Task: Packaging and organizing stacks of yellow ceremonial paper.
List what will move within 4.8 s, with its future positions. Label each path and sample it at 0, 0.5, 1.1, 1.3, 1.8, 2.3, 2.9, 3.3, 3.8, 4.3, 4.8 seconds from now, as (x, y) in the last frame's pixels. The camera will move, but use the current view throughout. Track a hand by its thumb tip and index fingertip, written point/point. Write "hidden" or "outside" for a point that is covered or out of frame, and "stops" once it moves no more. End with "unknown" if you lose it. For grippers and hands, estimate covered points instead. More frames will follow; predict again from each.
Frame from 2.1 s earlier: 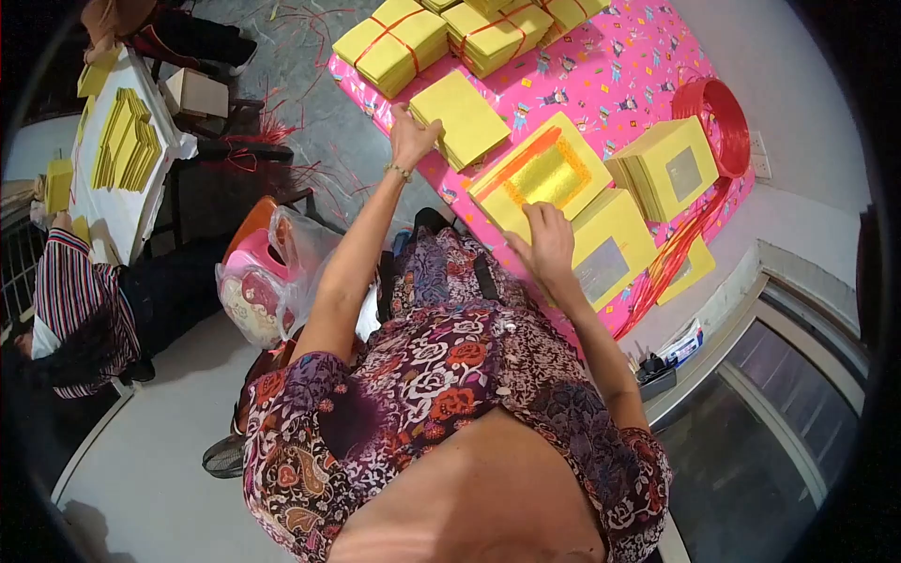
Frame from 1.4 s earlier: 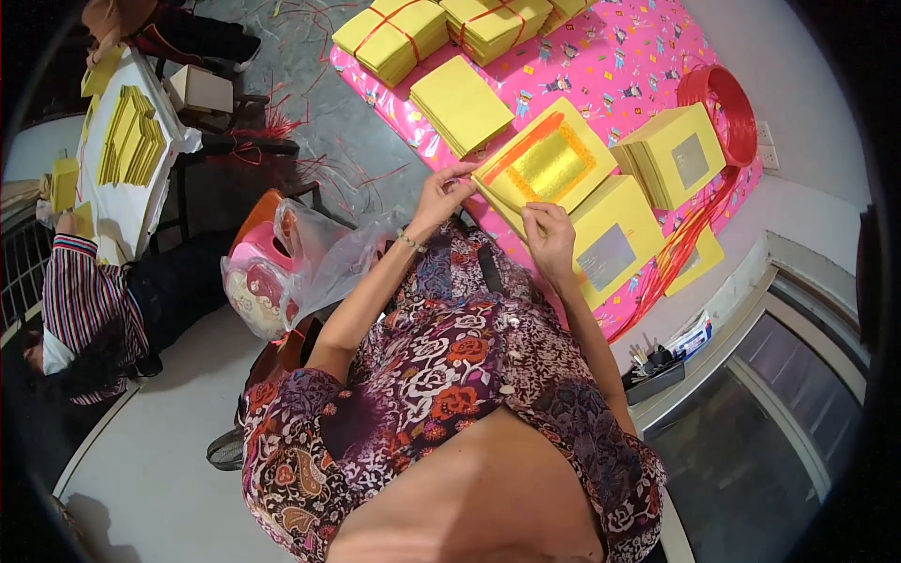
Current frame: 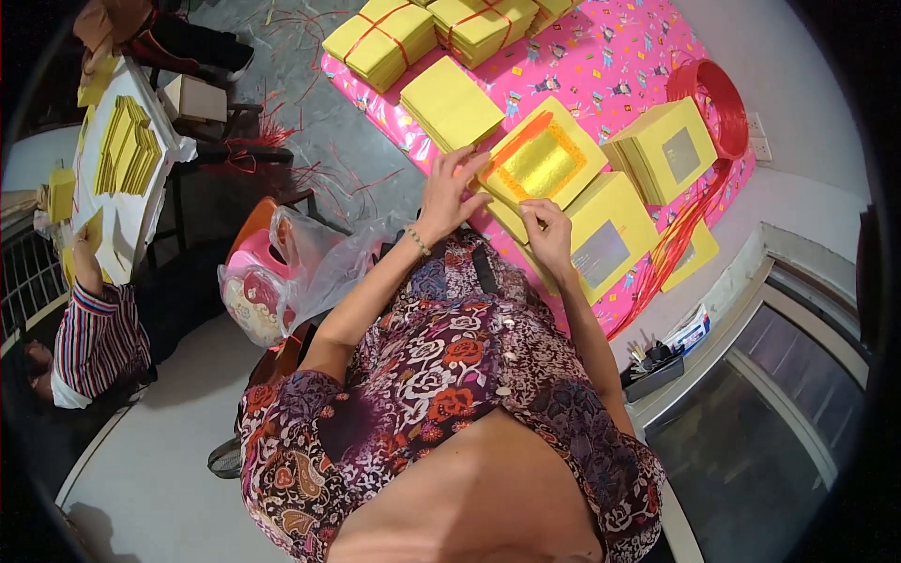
sheaf of yellow gold-foil paper: (543, 160) (543, 143) (534, 128) (526, 127) (513, 126) (515, 130) (508, 130) (512, 130) (516, 129) (519, 127) (519, 120)
left hand: (485, 195)/(487, 157) (489, 171)/(493, 151) (528, 184)/(545, 144) (522, 184)/(536, 143) (508, 186)/(523, 144) (498, 191)/(514, 146) unknown
right hand: (525, 210)/(522, 209) (522, 190)/(528, 181) (561, 128)/(568, 124) (553, 127)/(562, 118) (537, 124)/(546, 112) (509, 186)/(519, 155) (478, 203)/(506, 164) unknown

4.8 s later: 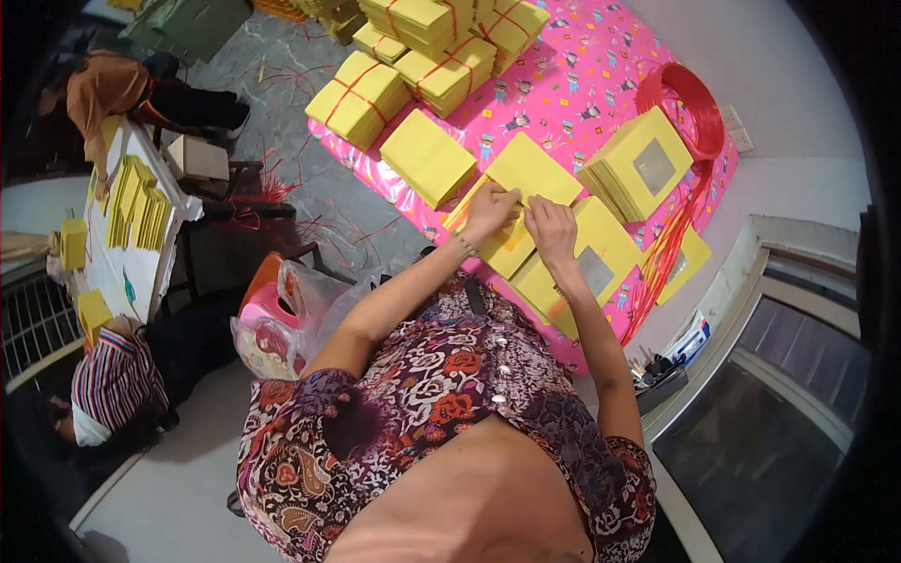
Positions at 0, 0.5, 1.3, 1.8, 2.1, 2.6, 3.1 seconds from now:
sheaf of yellow gold-foil paper: (532, 173) (478, 155) (441, 156) (440, 158) (447, 155) stops
sheaf of yellow gold-foil paper: hidden (493, 205) (493, 205) (493, 205) (493, 205) (493, 205) (512, 206)
left hand: (517, 190)/(508, 193) (471, 167)/(467, 165) (433, 163)/(424, 163) (440, 170)/(431, 148) (438, 168)/(436, 151) (460, 197)/(462, 187) (463, 219)/(469, 203)
right hand: (526, 213)/(531, 198) (530, 154)/(538, 144) (480, 153)/(491, 146) (481, 155)/(490, 149) (492, 169)/(495, 158) (510, 261)/(521, 238) (518, 249)/(520, 245)

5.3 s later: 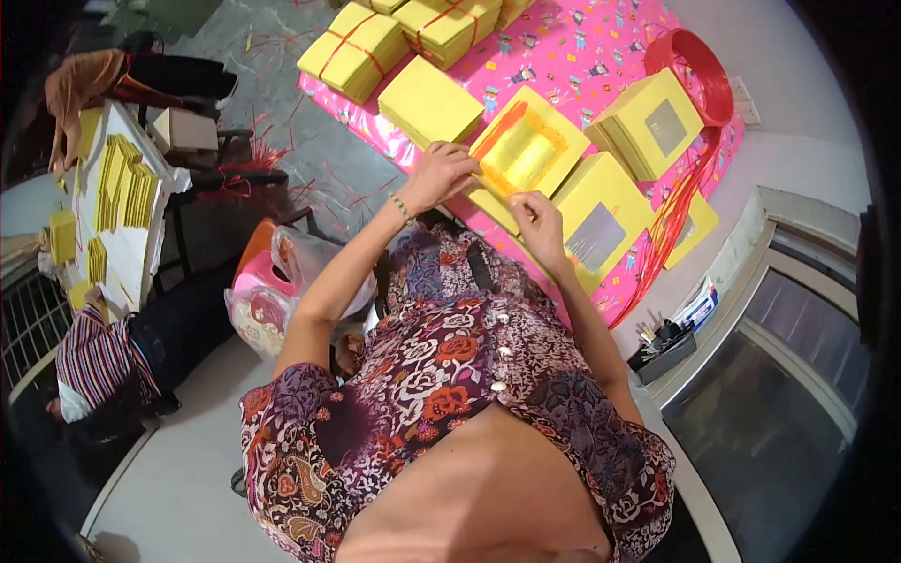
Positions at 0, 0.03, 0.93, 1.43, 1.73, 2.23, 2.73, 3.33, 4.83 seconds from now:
sheaf of yellow gold-foil paper: (528, 149) (528, 148) (524, 132) (519, 134) (518, 134) (523, 136) (520, 137) (522, 135) (492, 105)
left hand: (474, 181)/(477, 168) (474, 179)/(476, 167) (523, 192)/(537, 151) unknown
right hand: (513, 203)/(514, 201) (512, 204)/(514, 199) (550, 130)/(559, 122) (543, 131)/(549, 115) (541, 131)/(547, 116) (523, 185)/(533, 152) (496, 214)/(518, 173) (488, 205)/(512, 165) (533, 122)/(550, 97)

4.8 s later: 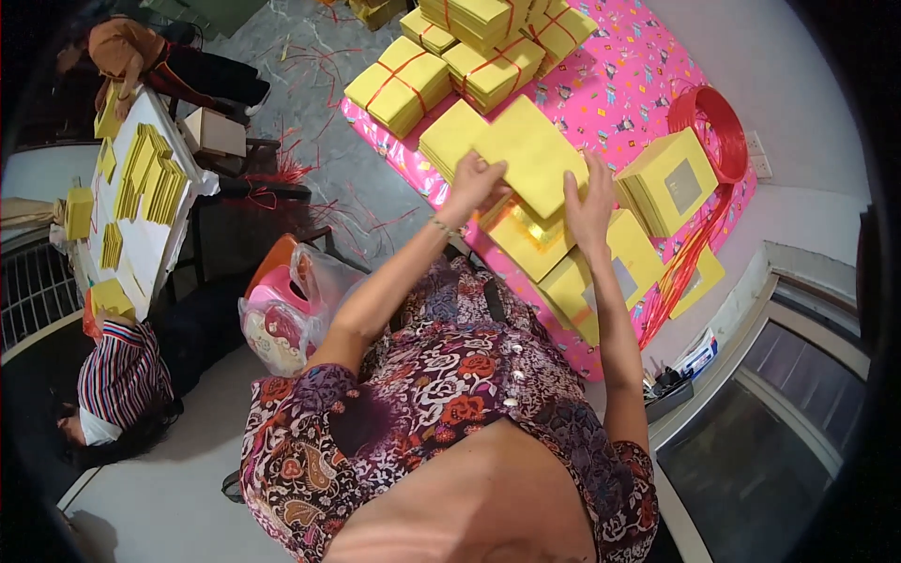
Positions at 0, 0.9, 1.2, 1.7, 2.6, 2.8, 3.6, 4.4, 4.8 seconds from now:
sheaf of yellow gold-foil paper: (531, 153) (470, 153) (469, 154) (467, 153) (466, 145) stops
sheaf of yellow gold-foil paper: (535, 228) (535, 228) (535, 228) (535, 228) (536, 207) (538, 206) (540, 202) (551, 199) (580, 189)
left hand: (504, 164)/(497, 157) (456, 155)/(445, 154) (457, 156)/(437, 151) (458, 155)/(426, 141) (474, 211)/(478, 207) (482, 218)/(487, 213) (491, 225)/(489, 211) (505, 227)/(513, 215) (525, 209)/(537, 180)
right hand: (567, 173)/(585, 151) (514, 161)/(520, 148) (512, 163)/(519, 149) (518, 167)/(519, 154) (532, 256)/(535, 247) (540, 249)/(539, 247) (544, 246)/(542, 245) (540, 245)/(539, 245) (570, 211)/(571, 209)

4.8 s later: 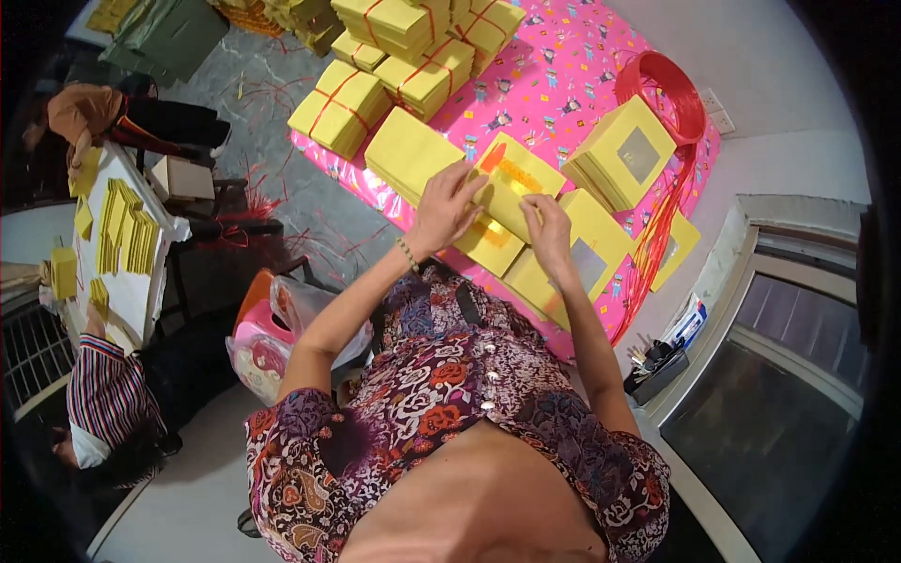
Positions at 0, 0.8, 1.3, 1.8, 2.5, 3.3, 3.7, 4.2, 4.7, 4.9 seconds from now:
sheaf of yellow gold-foil paper: (514, 183) (507, 178) (504, 181) (508, 180) (505, 177) (506, 189) (506, 181) (491, 169) (407, 160) (413, 162)
left hand: (478, 210)/(485, 180) (510, 235)/(520, 195) (506, 241)/(514, 198) (502, 245)/(510, 199) (495, 243)/(502, 196) (487, 252)/(493, 205) (494, 223)/(480, 201) (484, 174)/(479, 164) (398, 167)/(393, 163) (405, 166)/(397, 165)
right hand: (524, 205)/(526, 202) (532, 169)/(534, 160) (526, 171)/(527, 159) (510, 240)/(516, 211) (498, 251)/(510, 211) (494, 254)/(511, 218) (511, 221)/(516, 202) (521, 186)/(528, 166) (447, 150)/(452, 134) (452, 154)/(458, 141)

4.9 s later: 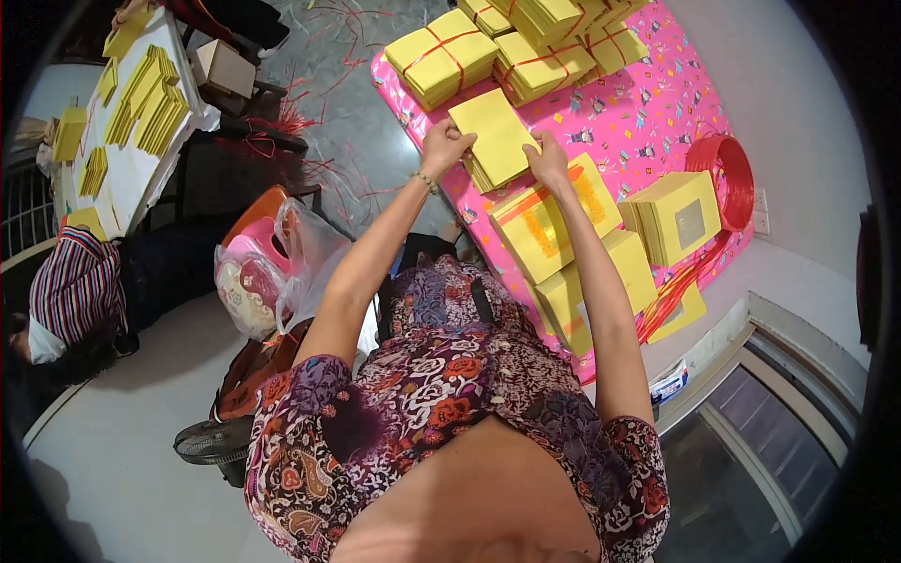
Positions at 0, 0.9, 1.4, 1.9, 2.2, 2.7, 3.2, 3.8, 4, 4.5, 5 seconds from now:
sheaf of yellow gold-foil paper: (494, 135) (503, 139) (513, 134) stops
sheaf of yellow gold-foil paper: (556, 218) (556, 218) (556, 218) (596, 221) (592, 223) (584, 212) (584, 217) (586, 222) (610, 231) (660, 247) (638, 216)
left hand: (475, 136)/(466, 131) (480, 140)/(451, 111) (472, 142)/(448, 113) (484, 206)/(489, 200) (490, 211)/(494, 203) (483, 206)/(487, 198) (487, 210)/(492, 201) (487, 213)/(493, 203) (505, 219)/(513, 196) (527, 215)/(549, 195) (550, 244)/(579, 211)
right hand: (523, 144)/(533, 134) (534, 214)/(547, 199) (523, 256)/(532, 243) (539, 247)/(538, 244) (536, 242)/(534, 240) (528, 236)/(526, 236) (533, 240)/(530, 239) (534, 240)/(529, 240) (534, 239)/(530, 240) (567, 222)/(569, 221) (594, 187)/(597, 184)

